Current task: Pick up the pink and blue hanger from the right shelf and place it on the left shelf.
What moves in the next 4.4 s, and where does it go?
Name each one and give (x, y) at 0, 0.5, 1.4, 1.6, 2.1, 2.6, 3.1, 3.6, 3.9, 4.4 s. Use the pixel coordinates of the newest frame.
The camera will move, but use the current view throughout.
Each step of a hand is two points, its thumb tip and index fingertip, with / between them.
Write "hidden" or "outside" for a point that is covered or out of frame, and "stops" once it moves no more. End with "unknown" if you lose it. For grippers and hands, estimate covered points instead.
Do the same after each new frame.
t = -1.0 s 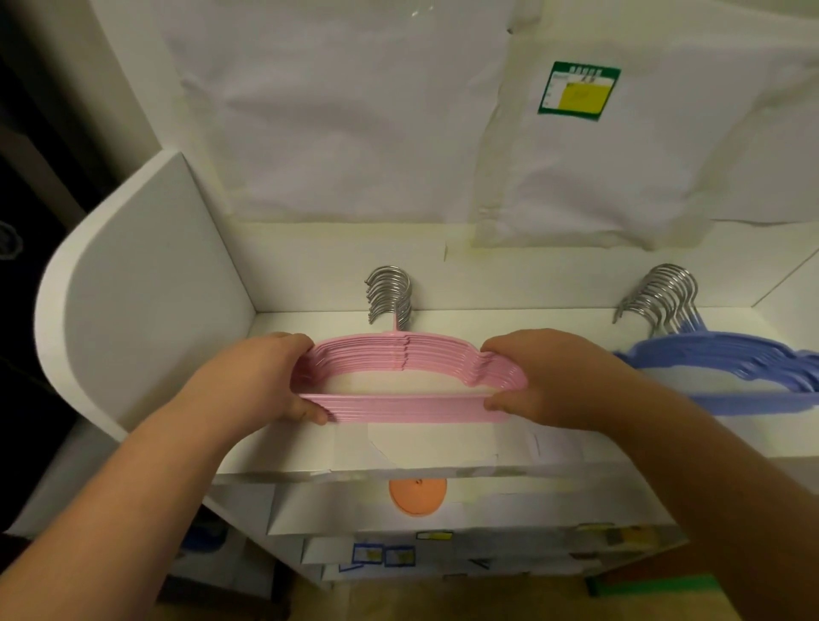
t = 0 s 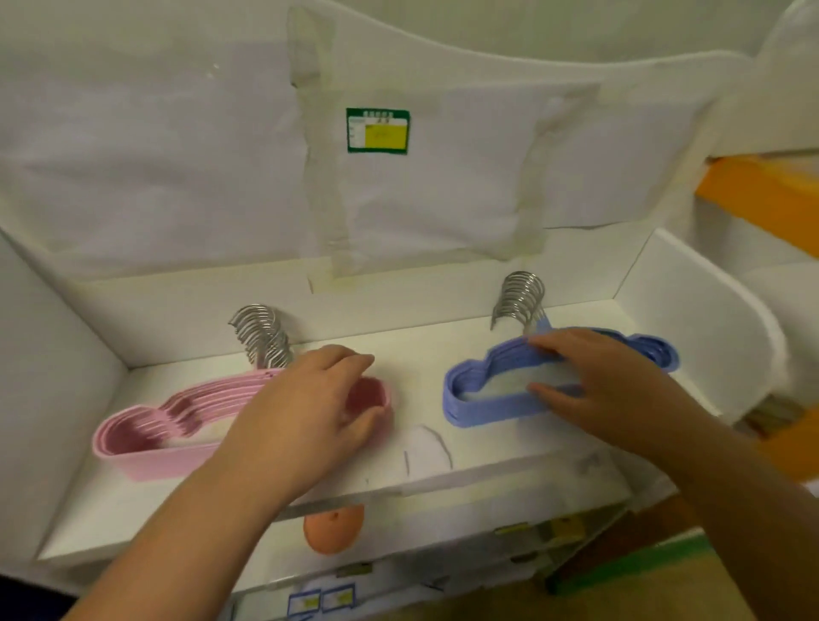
stack of blue hangers: (557, 371) (591, 363) (586, 362) (581, 363) stops
left hand: (383, 410)/(373, 359) (508, 402)/(481, 357) (501, 407)/(481, 376) (489, 409)/(476, 374) (488, 417)/(478, 373) (485, 414)/(476, 373) stops
right hand: (530, 387)/(525, 342) (649, 385)/(635, 339) (637, 380)/(617, 341) (641, 379)/(630, 352) (638, 387)/(626, 355) (640, 382)/(626, 353) (641, 381)/(625, 352) (648, 384)/(633, 353) (649, 382)/(637, 350) (643, 388)/(628, 351)

